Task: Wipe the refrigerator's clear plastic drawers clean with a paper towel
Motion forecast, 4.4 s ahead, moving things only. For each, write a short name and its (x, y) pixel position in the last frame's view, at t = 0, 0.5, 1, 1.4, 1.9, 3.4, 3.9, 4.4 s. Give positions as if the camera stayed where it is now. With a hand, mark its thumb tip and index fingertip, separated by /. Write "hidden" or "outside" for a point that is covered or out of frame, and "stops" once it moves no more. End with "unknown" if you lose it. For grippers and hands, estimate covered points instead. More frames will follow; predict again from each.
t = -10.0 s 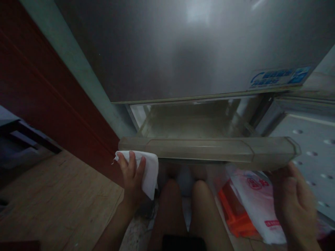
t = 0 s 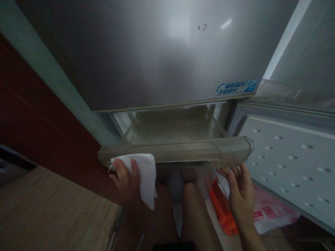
white paper towel: (138, 175) (148, 171) (161, 166) (164, 169) (195, 173) (224, 169) (197, 174) (209, 173)
left hand: (142, 180)/(132, 161) (152, 177)/(148, 159) (166, 176)/(169, 150) (174, 180)/(178, 156) (204, 182)/(214, 161) (239, 177)/(250, 158) (209, 185)/(219, 164) (224, 183)/(233, 162)
right hand: (228, 170)/(233, 160) (229, 171)/(233, 160) (232, 171)/(232, 160) (232, 172)/(232, 160) (231, 172)/(232, 160) (231, 180)/(235, 162) (230, 176)/(238, 160) (229, 177)/(237, 160)

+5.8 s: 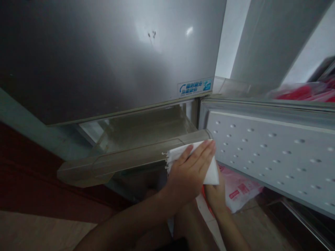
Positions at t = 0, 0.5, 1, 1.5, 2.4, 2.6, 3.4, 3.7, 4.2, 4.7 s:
white paper towel: (194, 163) (173, 171) (185, 168) (192, 168) (75, 193) (90, 194) (88, 189) (129, 180) (191, 167) (188, 167)
left hand: (204, 168)/(214, 149) (184, 177)/(193, 157) (195, 173)/(203, 154) (201, 173)/(208, 152) (94, 195)/(71, 183) (102, 194)/(82, 182) (107, 186)/(78, 176) (145, 185)/(129, 167) (202, 172)/(204, 149) (196, 174)/(202, 151)
right hand: (202, 171)/(206, 152) (201, 166)/(207, 151) (201, 168)/(207, 151) (200, 168)/(207, 151) (200, 166)/(212, 151) (200, 166)/(212, 151) (198, 166)/(211, 150) (199, 167)/(211, 152) (197, 165)/(202, 149) unknown

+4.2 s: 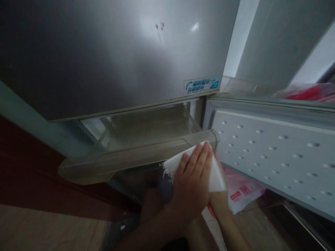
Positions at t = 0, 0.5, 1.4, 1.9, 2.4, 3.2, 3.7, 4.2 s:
white paper towel: (196, 168) (193, 168) (106, 181) (199, 171) (192, 172) (104, 193) (119, 191) (115, 189)
left hand: (208, 174)/(210, 150) (201, 175)/(208, 152) (126, 181)/(99, 171) (209, 176)/(213, 153) (200, 179)/(206, 154) (115, 196)/(93, 187) (131, 192)/(108, 183) (129, 189)/(103, 182)

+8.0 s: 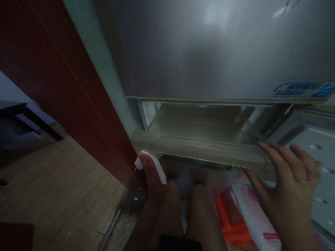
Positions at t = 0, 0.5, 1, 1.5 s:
left hand: (162, 170)/(148, 156) (154, 166)/(139, 154) unknown

